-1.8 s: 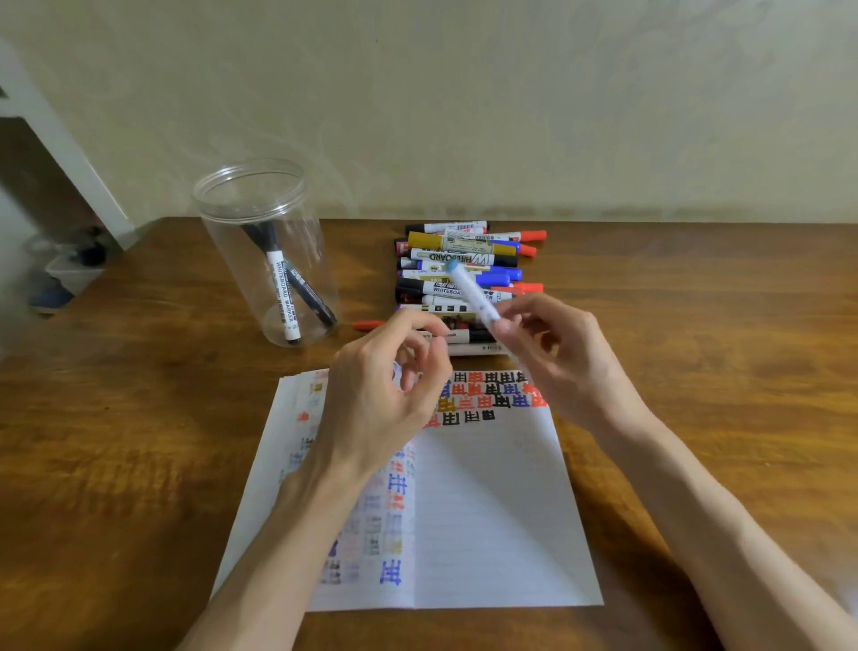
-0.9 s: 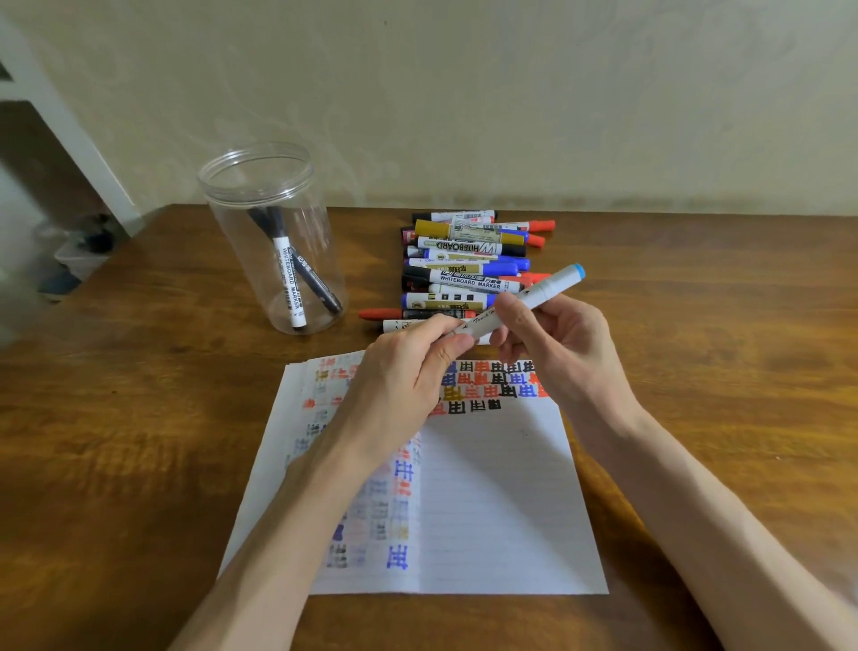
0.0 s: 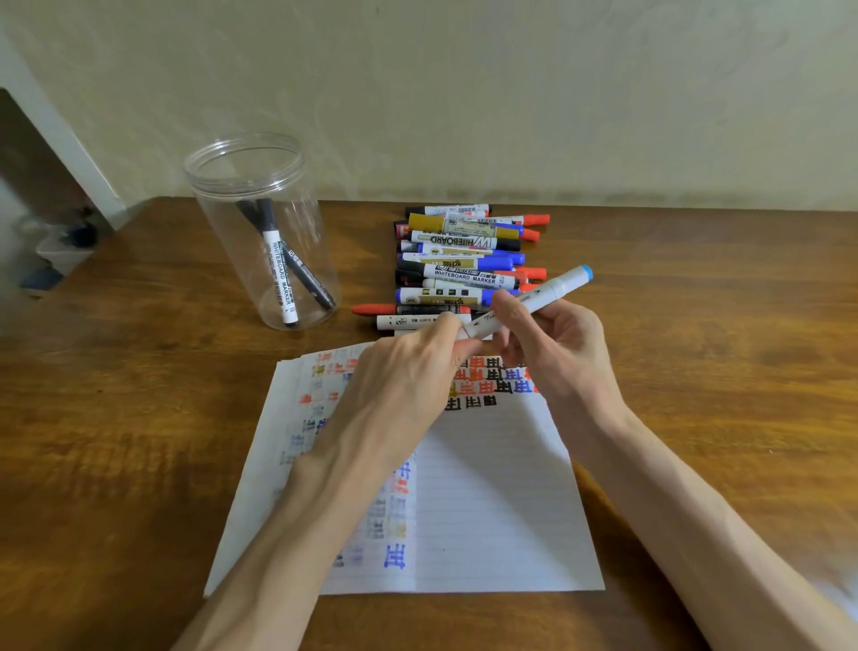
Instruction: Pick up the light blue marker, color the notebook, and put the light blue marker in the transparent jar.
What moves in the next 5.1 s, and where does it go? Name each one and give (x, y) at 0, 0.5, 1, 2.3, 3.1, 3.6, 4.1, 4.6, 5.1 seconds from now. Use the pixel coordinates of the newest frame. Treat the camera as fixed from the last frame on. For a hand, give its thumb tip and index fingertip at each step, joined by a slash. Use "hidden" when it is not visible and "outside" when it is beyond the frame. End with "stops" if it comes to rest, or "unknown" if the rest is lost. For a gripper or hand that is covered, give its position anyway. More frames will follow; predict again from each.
white marker with light blue ends: (517, 307) (529, 304) (522, 303) (596, 284) (577, 347) stops
light blue marker's cap: (463, 334) (476, 331) (469, 332) (423, 332) (432, 352) (430, 360) stops
left hand: (485, 335)/(451, 350) (493, 322)/(466, 349) (491, 336)/(464, 349) (437, 334)/(421, 352) (454, 354)/(439, 365) stops
right hand: (499, 291)/(493, 330) (513, 285)/(501, 316) (507, 285)/(490, 316) (590, 273)/(581, 297) (524, 358)/(533, 372) (526, 362)/(529, 374) (527, 363)/(529, 375) (527, 364)/(529, 376) (528, 364)/(536, 377)

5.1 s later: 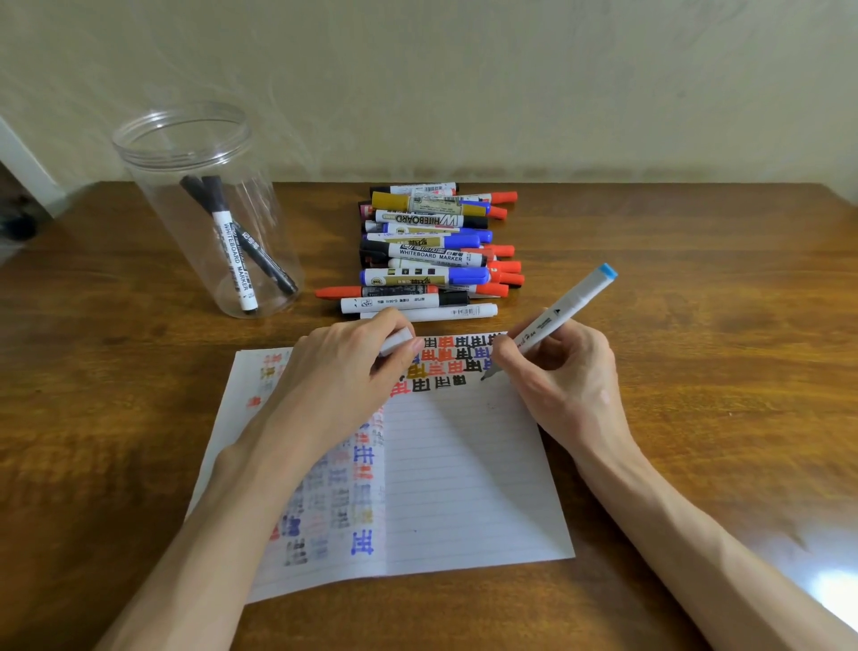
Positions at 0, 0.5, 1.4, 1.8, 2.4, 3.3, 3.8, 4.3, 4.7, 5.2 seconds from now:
white marker with light blue ends: (547, 322) (541, 325) (547, 322) (556, 316) (546, 312) (500, 326) (421, 250) outside (199, 200) (205, 218)
light blue marker's cap: (394, 341) (395, 342) (395, 342) (402, 333) (437, 337) (420, 328) (351, 255) outside hidden hidden
left hand: (423, 338)/(411, 342) (424, 341)/(414, 342) (423, 340)/(413, 340) (428, 338)/(424, 332) (446, 353)/(454, 323) (422, 333)/(442, 317) (354, 264)/(351, 245) outside (138, 85)/(130, 68) (206, 121)/(216, 71)
right hand: (496, 339)/(504, 352) (487, 338)/(492, 347) (497, 338)/(501, 349) (504, 330)/(505, 341) (499, 312)/(496, 319) (497, 315)/(464, 339) (434, 244)/(437, 259) (431, 276)/(427, 256) (422, 298)/(416, 275) (445, 309)/(444, 284)

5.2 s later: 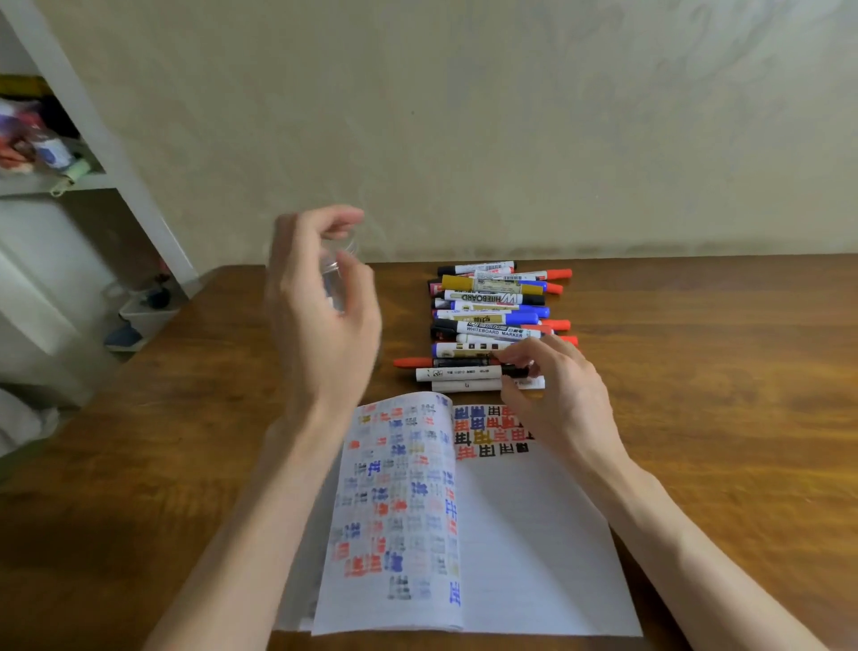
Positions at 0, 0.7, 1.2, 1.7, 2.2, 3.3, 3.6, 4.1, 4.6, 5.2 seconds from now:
white marker with light blue ends: (321, 309) (324, 326) (324, 326) (324, 326) (319, 325) (380, 248) (410, 266) (381, 282) (366, 262) (322, 223)
light blue marker's cap: hidden (288, 293) (288, 293) (292, 290) (295, 288) hidden hidden (336, 262) (317, 249) (268, 211)
transparent plastic jar: (337, 275) (337, 275) (337, 275) (337, 275) (337, 275) (365, 312) (423, 308) (387, 312) (371, 288) (326, 298)
left hand: (342, 254)/(351, 222) (469, 398)/(463, 393) (266, 232)/(272, 227) (323, 320)/(316, 292) (311, 307)/(317, 303) (363, 243)/(386, 234) (381, 265)/(389, 251) (352, 265)/(358, 254) (329, 245)/(333, 238) (288, 203)/(286, 192)
right hand: (506, 381)/(505, 358) (504, 390)/(517, 363) (491, 389)/(503, 362) (451, 385)/(459, 365) (453, 384)/(457, 369) (472, 350)/(500, 292) (458, 361)/(483, 293) (406, 341)/(417, 290) (380, 320)/(411, 235) (326, 310)/(380, 187)

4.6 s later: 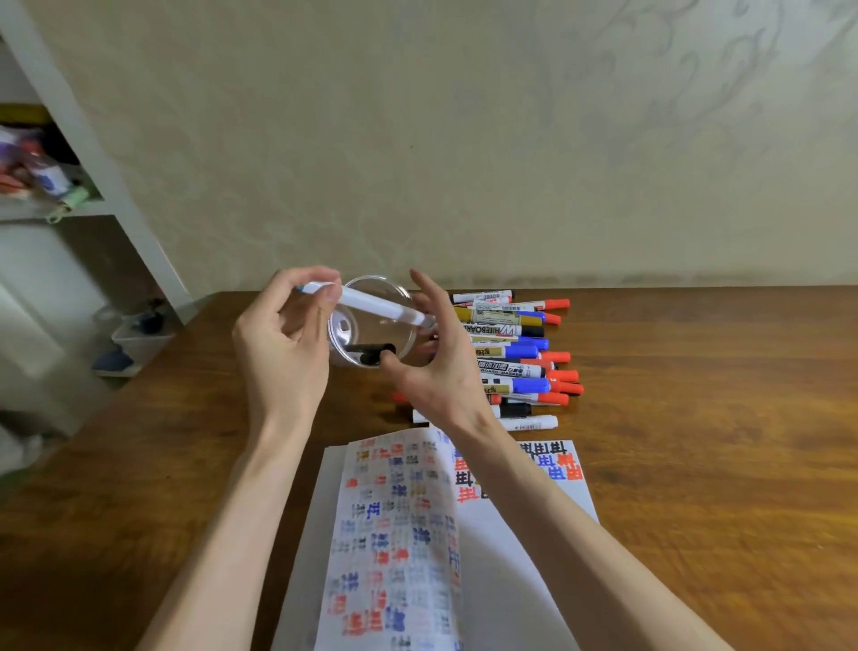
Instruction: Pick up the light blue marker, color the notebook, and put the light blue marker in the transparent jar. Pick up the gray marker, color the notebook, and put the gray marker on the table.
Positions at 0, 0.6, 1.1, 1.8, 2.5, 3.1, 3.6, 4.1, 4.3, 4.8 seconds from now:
white marker with light blue ends: (369, 303) (324, 267) (305, 267) (356, 264) (699, 399) (681, 429) stops
light blue marker's cap: (319, 289) (271, 252) (252, 264) (305, 249) hidden hidden hidden hidden hidden hidden
transparent plastic jar: (373, 326) (328, 339) (324, 351) (331, 361) stops
pale gray marker: (513, 424) (513, 424) (513, 424) (513, 424) (513, 424) (513, 424) (513, 424) (512, 417) (515, 404) (535, 408)
pale gray marker cap: hidden hidden hidden hidden (468, 439) (468, 439) (468, 439) (476, 434) (465, 423) (472, 418)
left hand: (331, 285)/(335, 277) (291, 244)/(289, 233) (266, 256)/(262, 242) (327, 252)/(314, 233) (464, 528)/(480, 458) (462, 415)/(459, 404) (456, 412)/(450, 398) (481, 431)/(479, 401) (483, 432)/(483, 396) (484, 419)/(481, 393)
right hand: (381, 357)/(412, 272) (327, 349)/(383, 226) (312, 337)/(378, 211) (414, 286)/(413, 253) (701, 394)/(699, 384) (589, 405)/(582, 384) (534, 430)/(545, 411) (574, 394)/(573, 392) (589, 385)/(583, 386) (548, 414)/(532, 410)

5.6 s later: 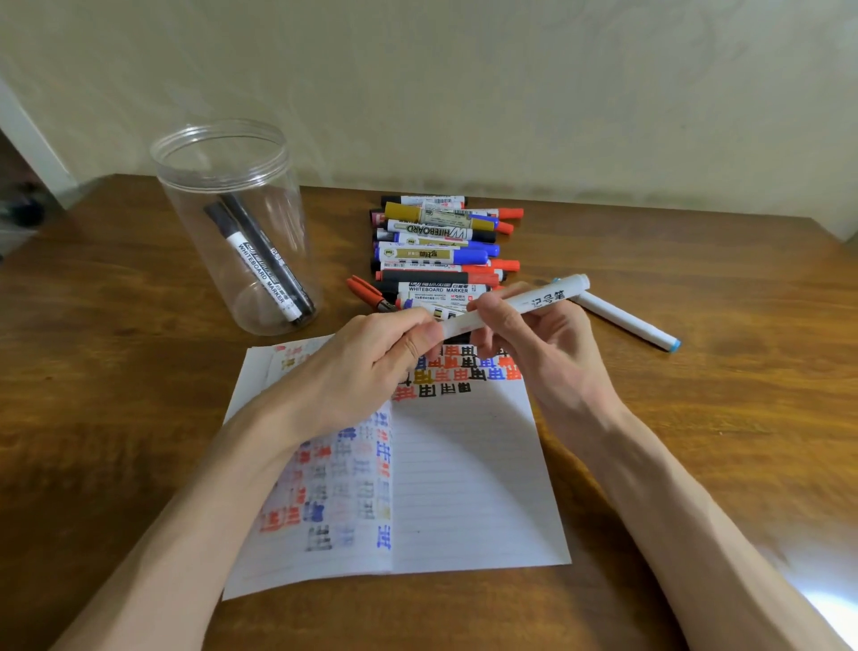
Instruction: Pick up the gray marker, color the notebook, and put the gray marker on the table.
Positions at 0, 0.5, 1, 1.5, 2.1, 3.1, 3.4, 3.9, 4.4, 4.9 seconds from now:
pale gray marker: (503, 309) (506, 314) (550, 316) (557, 335) (550, 338) (550, 340) (545, 342) (547, 339) (551, 338) (551, 332)
pale gray marker cap: (446, 329) (450, 332) (440, 348) (430, 362) (433, 362) (431, 353) (429, 348) (428, 347) (432, 346) (440, 352)
left hand: (442, 327)/(433, 362) (462, 340)/(442, 359) (415, 346)/(397, 377) (446, 360)/(438, 370) (447, 364)/(443, 371) (445, 352)/(441, 357) (443, 347)/(442, 347) (444, 347)/(438, 348) (449, 351)/(443, 344) (458, 370)/(447, 341)
right hand: (486, 302)/(474, 331) (475, 305)/(464, 334) (510, 306)/(512, 337) (509, 340)/(511, 361) (503, 349)/(510, 371) (498, 346)/(509, 367) (494, 347)/(503, 365) (498, 353)/(502, 368) (505, 351)/(512, 368) (505, 326)/(504, 336)

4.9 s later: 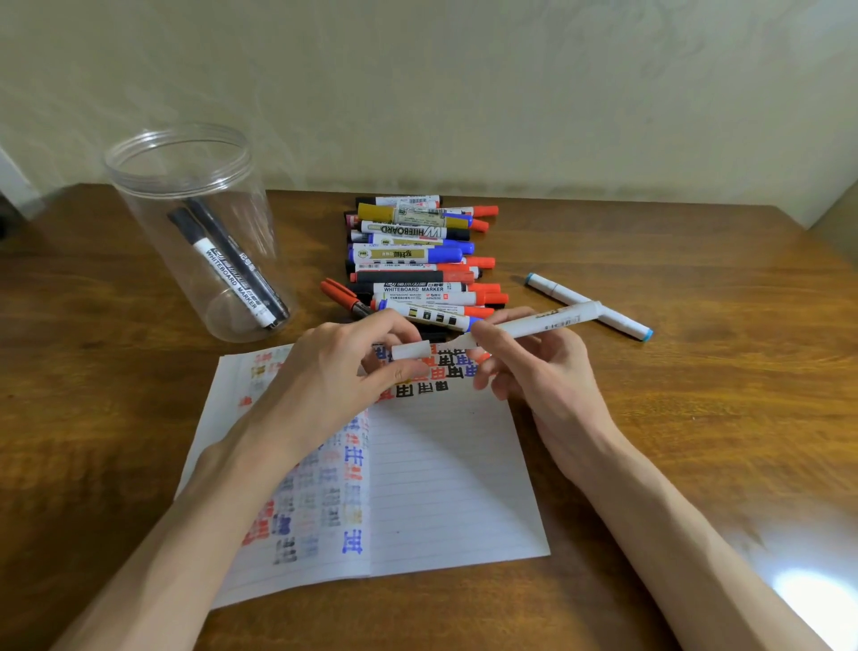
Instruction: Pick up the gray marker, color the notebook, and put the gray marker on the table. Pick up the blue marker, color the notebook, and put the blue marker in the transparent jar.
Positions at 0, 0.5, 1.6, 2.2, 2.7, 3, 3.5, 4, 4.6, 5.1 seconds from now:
white marker with light blue ends: (587, 305) (587, 305) (587, 305) (587, 305) (643, 314) (678, 326) (677, 333) stops
pale gray marker: (523, 326) (486, 345) (471, 341) (580, 323) (638, 328) (669, 336) stops
pale gray marker cap: (410, 350) (413, 350) (411, 334) (541, 297) (605, 298) (636, 302) (629, 302) (620, 301) stops
blue-capped marker with white and gold barrel: (440, 317) (440, 317) (440, 317) (440, 317) (440, 317) (440, 317) (440, 317) (446, 312) (476, 316) (479, 323)
left hand: (431, 368)/(422, 340) (434, 363)/(426, 343) (426, 347)/(423, 321) (416, 339)/(432, 306) (414, 339)/(431, 312) (416, 349)/(435, 319) (400, 335)/(420, 315) (360, 311)/(373, 290) (418, 343)/(425, 331) (416, 345)/(402, 386)
right hand: (478, 322)/(478, 332) (465, 338)/(453, 343) (486, 348)/(479, 333) (576, 321)/(593, 291) (641, 334)/(655, 315) (669, 337)/(682, 319) (563, 299)/(578, 273) (467, 327)/(476, 305) (452, 309)/(445, 332) (461, 302)/(453, 340)

